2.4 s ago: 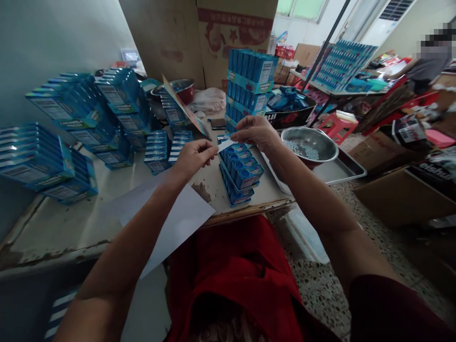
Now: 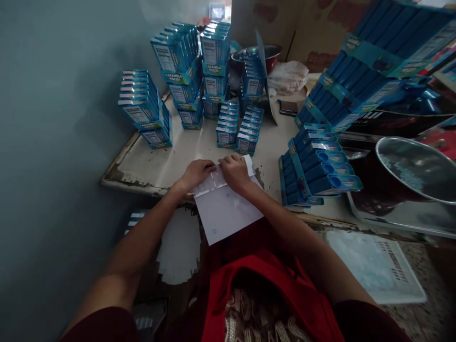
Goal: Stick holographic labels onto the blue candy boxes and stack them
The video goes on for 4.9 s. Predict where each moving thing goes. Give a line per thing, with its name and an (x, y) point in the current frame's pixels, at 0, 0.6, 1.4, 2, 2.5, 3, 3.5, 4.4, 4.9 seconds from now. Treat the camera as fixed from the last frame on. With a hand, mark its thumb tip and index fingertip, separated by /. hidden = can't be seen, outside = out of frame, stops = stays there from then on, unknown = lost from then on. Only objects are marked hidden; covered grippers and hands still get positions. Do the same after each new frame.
white label backing sheet: (225, 201) (225, 211) (226, 207) (249, 199) stops
holographic label strip: hidden hidden (233, 183) (257, 176) (282, 188) (320, 156) (318, 157) hidden hidden
holographic label strip: hidden hidden hidden hidden (291, 222) (341, 179) (331, 183) (356, 167) (340, 163)
left hand: (215, 169)/(215, 171) (214, 172)/(214, 176) (214, 169)/(214, 171) (257, 181)/(247, 176) (281, 191)/(268, 193) (322, 159)/(309, 160) (323, 162)/(304, 161) (366, 182)/(341, 171) (345, 171)/(323, 174)
right hand: (222, 166)/(219, 165) (225, 176)/(221, 178) (233, 184)/(231, 183) (262, 178)/(266, 182) (296, 184)/(296, 189) (323, 153)/(332, 153) (320, 156)/(335, 153) (348, 125)/(358, 132) (348, 154)/(368, 146)

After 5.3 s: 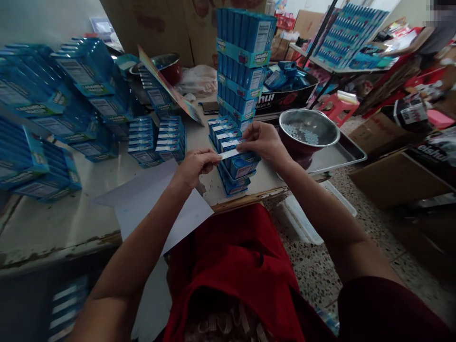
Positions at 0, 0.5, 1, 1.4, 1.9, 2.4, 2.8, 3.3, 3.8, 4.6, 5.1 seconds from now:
white label backing sheet: (153, 205) (153, 205) (163, 211) (168, 222) (167, 224) (167, 233) (167, 239) (150, 222) (146, 211) stops
holographic label strip: hidden hidden hidden hidden hidden hidden hidden (175, 207) (210, 191) (236, 162) (239, 162)
left hand: (225, 158)/(217, 163) (231, 161)/(223, 166) (147, 181)/(141, 173) (159, 209)/(161, 214) (150, 187)/(152, 191) (153, 190)/(151, 198) (162, 190)/(160, 197) (156, 176)/(154, 175) (209, 196)/(203, 200) (233, 164)/(225, 173) (237, 163)/(227, 179)
right hand: (235, 148)/(244, 139) (237, 151)/(247, 140) (242, 150)/(246, 144) (170, 180)/(160, 174) (164, 179)/(158, 180) (170, 191)/(161, 188) (173, 188)/(169, 189) (185, 204)/(187, 206) (219, 189)/(222, 192) (245, 155)/(249, 158) (244, 157)/(254, 149)

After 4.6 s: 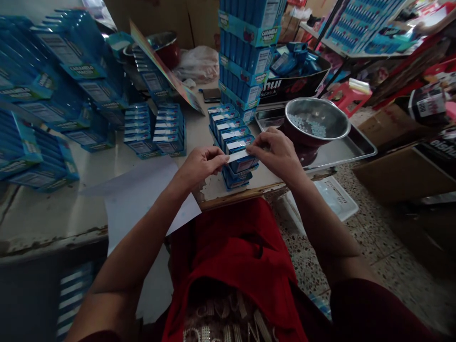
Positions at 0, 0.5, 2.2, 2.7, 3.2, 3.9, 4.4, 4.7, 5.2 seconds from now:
white label backing sheet: (142, 203) (142, 203) (142, 203) (142, 203) (142, 203) (161, 225) (163, 233) (167, 234) (163, 217)
tray of blue candy boxes: (233, 141) (233, 141) (233, 138) (142, 105) (126, 110) stops
left hand: (234, 157)/(226, 166) (239, 156)/(228, 173) (204, 124)/(219, 124) (84, 56)/(115, 72) (109, 127)/(115, 136) (157, 187)/(153, 186) (160, 189)/(155, 191) (166, 190)/(160, 191) (167, 174)/(164, 172)
right hand: (248, 148)/(252, 151) (246, 150)/(258, 141) (245, 114)/(229, 111) unknown

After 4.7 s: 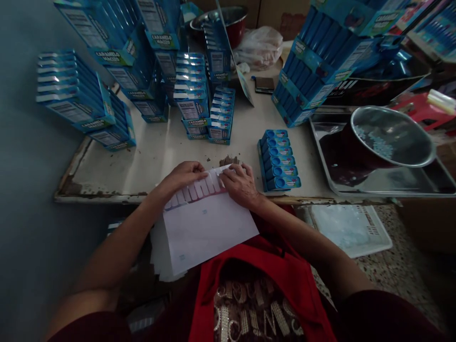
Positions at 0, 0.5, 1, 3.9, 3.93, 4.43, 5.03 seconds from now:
white label backing sheet: (207, 219) (204, 201) (209, 184) stops
holographic label strip: hidden (247, 171) (272, 151) hidden hidden hidden hidden
holographic label strip: hidden (264, 203) hidden (284, 138) (282, 139) (271, 138) (272, 142)
left hand: (210, 175)/(203, 175) (211, 160)/(209, 157) (273, 151)/(257, 153) (281, 145)/(276, 148) (279, 145)/(275, 148) (263, 140)/(259, 144) (266, 144)/(259, 149)
right hand: (224, 178)/(221, 178) (248, 169)/(251, 173) (273, 146)/(281, 153) (277, 115)/(290, 118) (277, 115)/(290, 119) (279, 136)/(288, 128) (279, 140)/(286, 133)

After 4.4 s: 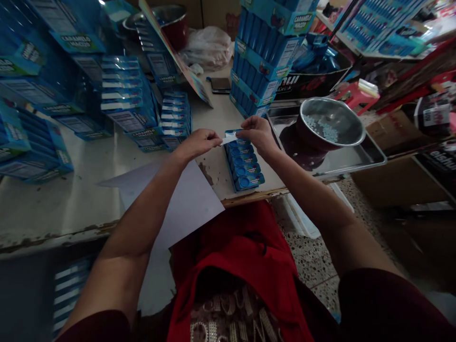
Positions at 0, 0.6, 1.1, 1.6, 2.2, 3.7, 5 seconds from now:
white label backing sheet: (175, 201) (175, 201) (175, 201) (166, 206) (167, 224) (162, 206) (162, 206)
holographic label strip: hidden hidden hidden hidden hidden (224, 157) (233, 152)
left hand: (222, 141)/(219, 146) (227, 145)/(222, 150) (231, 146)/(223, 149) (153, 198)/(158, 206) (168, 174)/(171, 177) (210, 150)/(216, 158) (230, 150)/(222, 155)
right hand: (236, 135)/(243, 127) (238, 139)/(243, 132) (237, 139)/(247, 131) (203, 159)/(201, 149) (178, 180)/(170, 167) (230, 152)/(231, 152) (243, 148)/(242, 149)

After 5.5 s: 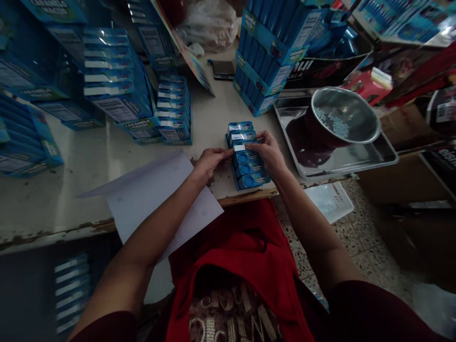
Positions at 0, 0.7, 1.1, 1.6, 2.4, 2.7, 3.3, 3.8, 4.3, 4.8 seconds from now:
white label backing sheet: (157, 202) (157, 202) (157, 202) (157, 202) (149, 240) (182, 255) outside outside hidden hidden
left hand: (241, 148)/(230, 153) (220, 132)/(219, 133) (225, 126)/(229, 129) (194, 152)/(195, 149) (135, 254)/(149, 259) (191, 285)/(196, 287) outside outside (179, 200)/(182, 188) (198, 170)/(198, 164)
right hand: (246, 144)/(257, 139) (251, 130)/(256, 126) (241, 128)/(246, 118) (240, 128)/(247, 118) (227, 180)/(224, 175) (200, 231)/(199, 195) (176, 253)/(178, 231) (205, 239)/(204, 233) (218, 247)/(217, 250) (287, 160)/(283, 164)

